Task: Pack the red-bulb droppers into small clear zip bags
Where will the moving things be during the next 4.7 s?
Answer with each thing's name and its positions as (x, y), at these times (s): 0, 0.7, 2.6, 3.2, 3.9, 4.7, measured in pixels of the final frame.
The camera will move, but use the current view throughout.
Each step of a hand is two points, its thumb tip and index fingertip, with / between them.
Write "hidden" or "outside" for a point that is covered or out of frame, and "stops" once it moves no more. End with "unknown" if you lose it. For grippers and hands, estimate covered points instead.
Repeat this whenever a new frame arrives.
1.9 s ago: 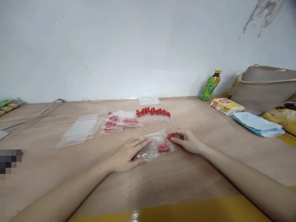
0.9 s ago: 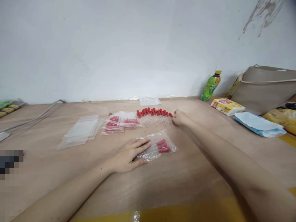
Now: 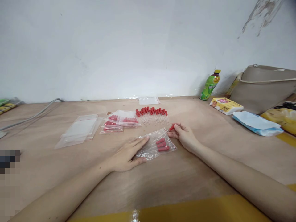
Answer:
red-bulb dropper: (169, 131) (158, 139) (155, 142) (155, 142) (155, 142) hidden
red-bulb dropper: hidden hidden (177, 117) (178, 119) (174, 125) (159, 137)
right hand: (173, 125)/(173, 124) (163, 135)/(166, 133) (174, 116)/(174, 114) (177, 120)/(178, 111) (171, 125)/(180, 119) (163, 137)/(161, 135)

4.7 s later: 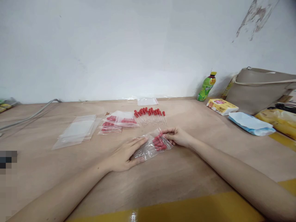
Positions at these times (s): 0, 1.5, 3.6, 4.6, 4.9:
clear zip bag: (153, 144) (152, 145) (124, 118) stops
clear zip bag: (80, 126) (80, 126) (80, 126) (141, 141) (141, 142)
red-bulb dropper: (165, 117) (165, 117) (165, 117) (173, 111) (176, 117)
left hand: (144, 159)/(149, 138) (144, 160)/(150, 142) (91, 130)/(83, 137) (140, 155)/(147, 144) (138, 151)/(146, 143)
right hand: (161, 137)/(159, 135) (159, 137)/(158, 138) (167, 117)/(169, 119) (174, 112)/(173, 113) (172, 119)/(183, 110)

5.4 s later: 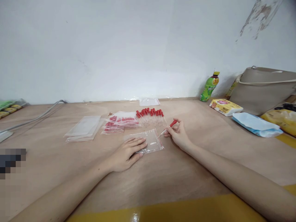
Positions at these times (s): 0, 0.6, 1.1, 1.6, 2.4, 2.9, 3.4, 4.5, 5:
clear zip bag: (144, 142) (145, 143) (147, 144) (146, 143) (153, 143) stops
red-bulb dropper: (168, 128) (158, 141) (158, 143) (150, 147) (155, 149) stops
red-bulb dropper: hidden hidden hidden hidden hidden (167, 115) (175, 115) (169, 136) (166, 140)
left hand: (142, 154)/(150, 145) (142, 152)/(148, 138) (140, 152)/(147, 138) (143, 155)/(149, 141) (141, 155)/(139, 152) (141, 156)/(140, 152) (141, 156)/(144, 148) (142, 156)/(147, 141) (142, 157)/(147, 141)
right hand: (166, 126)/(173, 120) (166, 144)/(167, 138) (163, 145)/(163, 142) (158, 145)/(157, 146) (167, 119)/(169, 117) (166, 117)/(167, 115) (173, 115)/(179, 108) (173, 131)/(175, 127) (171, 139)/(169, 139)

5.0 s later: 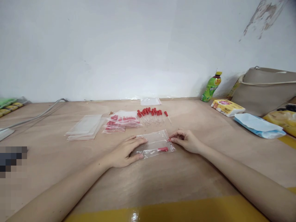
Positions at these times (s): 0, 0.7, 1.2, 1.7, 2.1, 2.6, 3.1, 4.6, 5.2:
red-bulb dropper: (166, 140) (158, 146) stops
red-bulb dropper: (168, 117) (168, 117) (168, 117) (174, 118) (180, 128) (166, 135) (157, 141) (156, 144) (156, 144)
red-bulb dropper: hidden hidden hidden hidden hidden hidden hidden (181, 115) (176, 127)
right hand: (172, 139)/(170, 139) (167, 144)/(169, 139) (171, 120)/(174, 118) (172, 118)/(178, 107) (179, 125)/(185, 119) (173, 130)/(172, 129) (165, 140)/(163, 139) (176, 117)/(183, 109) (175, 126)/(180, 120)

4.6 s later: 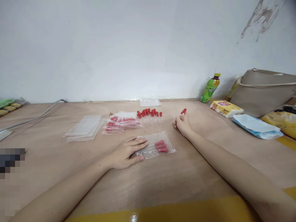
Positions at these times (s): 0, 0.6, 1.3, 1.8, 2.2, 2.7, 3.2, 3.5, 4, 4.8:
red-bulb dropper: (180, 116) (176, 128) (166, 135) (158, 141) (155, 141) (155, 142) (155, 142) (155, 142) (155, 142) hidden
red-bulb dropper: (161, 118) (161, 118) (161, 118) (161, 118) (161, 118) (162, 117) (176, 121) (177, 126) (176, 127) (160, 137)
right hand: (176, 118)/(183, 110) (175, 127)/(179, 121) (170, 135)/(171, 131) (166, 139)/(164, 138) (166, 135)/(165, 135) (161, 115)/(165, 114) (174, 118)/(173, 112) (178, 124)/(181, 117) (178, 124)/(182, 120) (166, 136)/(166, 133)

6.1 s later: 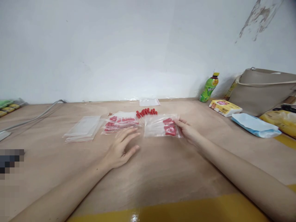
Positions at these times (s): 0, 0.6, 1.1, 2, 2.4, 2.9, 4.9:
clear zip bag: (162, 126) (169, 117) stops
clear zip bag: (85, 126) (87, 125) (87, 114) (152, 160) (146, 151) (147, 152) (149, 145)
left hand: (137, 146)/(141, 135) (88, 129)/(80, 133) (87, 118)/(88, 116) (143, 159)/(151, 154) (149, 158)/(153, 143) (146, 160)/(154, 148) (142, 155)/(147, 143)
right hand: (173, 119)/(171, 121) (176, 122)/(177, 119) (176, 121)/(181, 118) (157, 150)/(155, 141) (157, 143)/(162, 140) (158, 145)/(160, 144) unknown

